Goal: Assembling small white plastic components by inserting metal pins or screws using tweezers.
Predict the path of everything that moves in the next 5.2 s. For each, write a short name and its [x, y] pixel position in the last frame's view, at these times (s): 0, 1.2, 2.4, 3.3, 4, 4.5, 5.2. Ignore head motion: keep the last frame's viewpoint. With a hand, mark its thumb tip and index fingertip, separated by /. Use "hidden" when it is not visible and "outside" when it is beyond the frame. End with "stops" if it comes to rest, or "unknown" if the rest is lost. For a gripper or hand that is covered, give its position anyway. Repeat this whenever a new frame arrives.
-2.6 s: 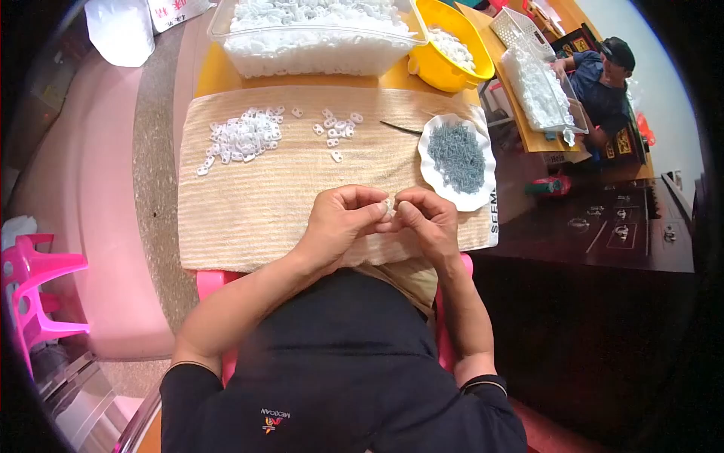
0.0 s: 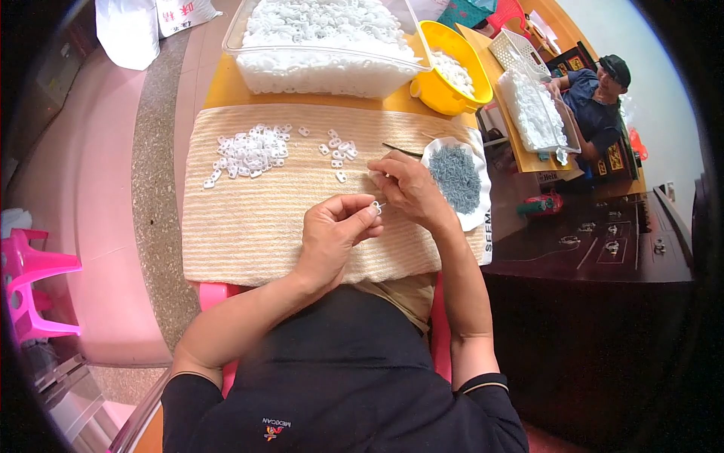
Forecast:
small white two-hole plastic piece: [372, 173] [379, 183] [380, 198] [381, 199] [377, 203] [380, 204] [389, 209]
right hand: [379, 177]/[376, 166] [381, 189]/[379, 176] [381, 205]/[374, 190] [383, 212]/[375, 196] [379, 218]/[371, 200] [380, 218]/[371, 201] [388, 219]/[379, 200]

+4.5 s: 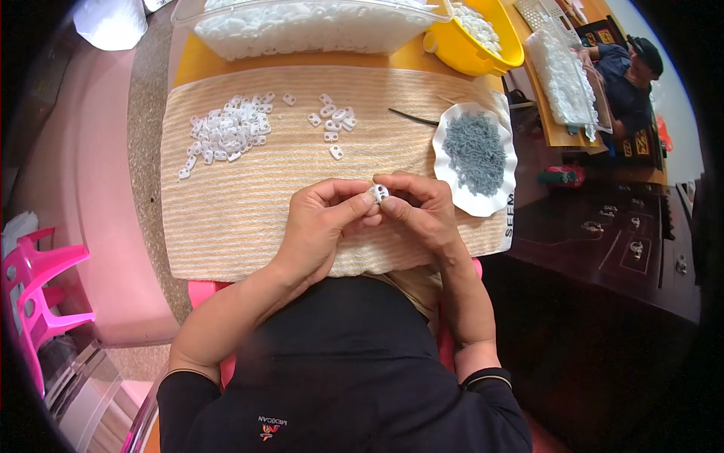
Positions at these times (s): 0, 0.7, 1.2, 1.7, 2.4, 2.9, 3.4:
small white plastic piece: [377, 194] [386, 198] [388, 199] [387, 205] [426, 165] hidden hidden
small white two-hole plastic piece: [382, 193] [391, 197] [393, 198] [388, 204] [426, 165] hidden hidden
left hand: [368, 196]/[372, 186] [371, 198]/[376, 189] [378, 200]/[376, 199] [381, 206]/[376, 207] [383, 201]/[382, 202] [404, 238]/[406, 231] [417, 263]/[417, 259]
right hand: [384, 204]/[374, 182] [393, 207]/[383, 182] [395, 212]/[383, 183] [389, 218]/[379, 193] [424, 167]/[424, 161] [447, 106]/[448, 93] [345, 158]/[346, 152]

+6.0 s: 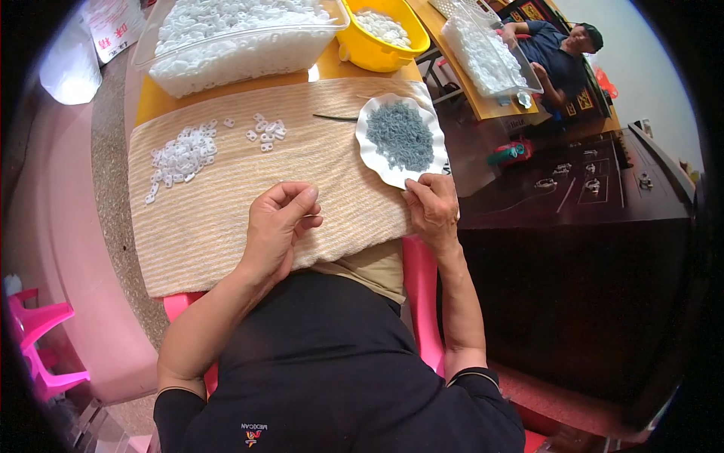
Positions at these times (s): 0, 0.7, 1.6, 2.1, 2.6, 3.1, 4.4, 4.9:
left hand: [311, 191]/[312, 191] [312, 191]/[313, 193] [346, 222]/[351, 218] [343, 219]/[346, 226] [341, 216]/[343, 229] [343, 222]/[344, 238] [341, 217]/[342, 233] [341, 215]/[342, 232]
right hand: [410, 192]/[412, 182] [415, 188]/[416, 186] [355, 223]/[360, 219] [351, 226]/[358, 218] [352, 229]/[356, 220] [359, 230]/[359, 221] [414, 192]/[415, 187] [371, 213]/[371, 202]

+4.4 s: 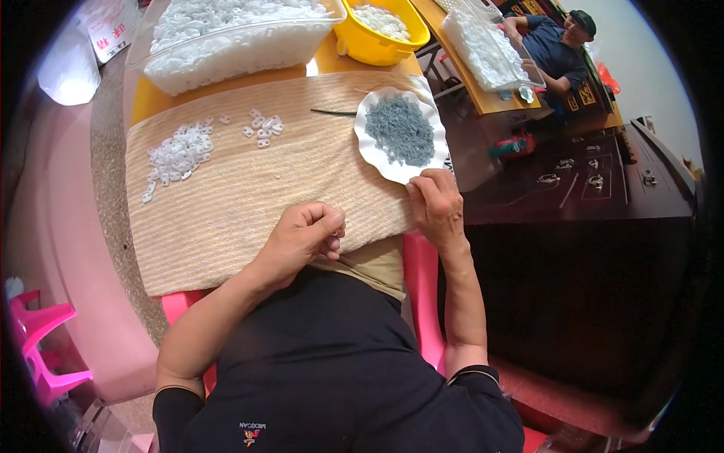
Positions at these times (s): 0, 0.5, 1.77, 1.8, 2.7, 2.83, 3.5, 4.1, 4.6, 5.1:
left hand: [340, 213]/[341, 230] [340, 211]/[341, 228] [318, 192]/[321, 188] [317, 192]/[321, 187] [314, 194]/[317, 188] [316, 194]/[319, 188] [319, 199]/[322, 192] stops
right hand: [415, 187]/[415, 182] [371, 209]/[370, 198] [337, 190]/[335, 191] [336, 190]/[335, 191] [332, 194]/[332, 191] [332, 195]/[331, 192] [332, 196]/[331, 199] [335, 193]/[327, 195] [336, 192]/[329, 194] [333, 193]/[328, 200]

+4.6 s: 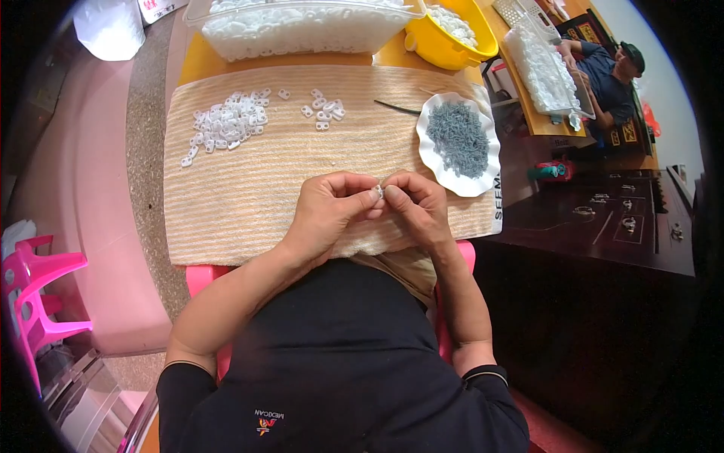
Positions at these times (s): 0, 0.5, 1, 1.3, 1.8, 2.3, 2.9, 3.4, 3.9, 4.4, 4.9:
small white plastic piece: [378, 193] [377, 193] [379, 189] [358, 166] [353, 156] [352, 157] [352, 158] [352, 158] [350, 157] [349, 156] [331, 141]
small white two-hole plastic piece: hidden hidden hidden hidden hidden hidden hidden [333, 130] [334, 128] [348, 134] [351, 135]
left hand: [376, 192]/[377, 187] [376, 195]/[378, 190] [376, 189]/[376, 182] [353, 169]/[355, 158] [346, 159]/[346, 149] stops
right hand: [390, 189]/[381, 190] [387, 189]/[380, 196] [394, 182]/[386, 185] [380, 136]/[377, 131] [341, 112]/[339, 104] [337, 106]/[338, 98] [337, 117]/[344, 107] [354, 132]/[355, 121] [347, 139]/[348, 127] [367, 149]/[361, 134] [368, 144]/[365, 131]

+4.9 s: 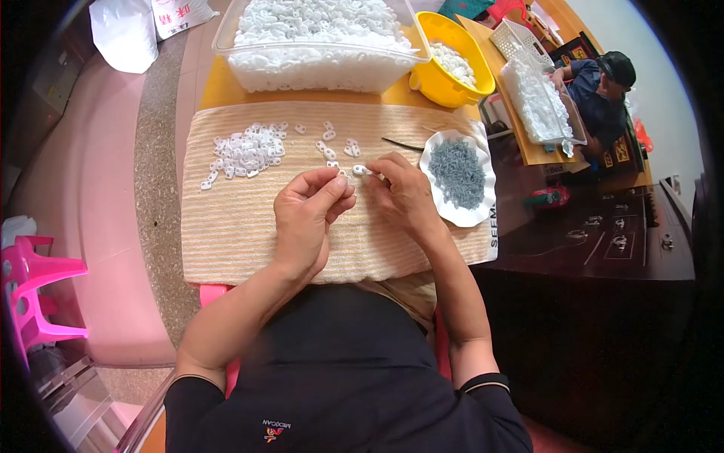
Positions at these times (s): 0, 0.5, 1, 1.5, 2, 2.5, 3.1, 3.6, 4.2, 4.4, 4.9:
small white plastic piece: [344, 176] [345, 178] [349, 179] [350, 181] [351, 182] [354, 183] [356, 188] stops
small white two-hole plastic piece: [360, 170] [356, 171] [368, 172] [365, 181] [360, 193] [362, 191] [364, 189] [368, 186] stops
left hand: [338, 180]/[336, 172] [340, 181]/[338, 174] [341, 181]/[340, 175] [344, 183]/[343, 178] [346, 184]/[344, 178] [348, 187]/[349, 183] [349, 190]/[350, 183] [351, 192]/[354, 185] stops
right hand: [376, 179]/[373, 167] [366, 177]/[365, 169] [369, 178]/[365, 166] [367, 186]/[360, 175] [367, 196]/[358, 184] [370, 192]/[361, 179] [371, 196]/[360, 178] [374, 194]/[365, 177] stops

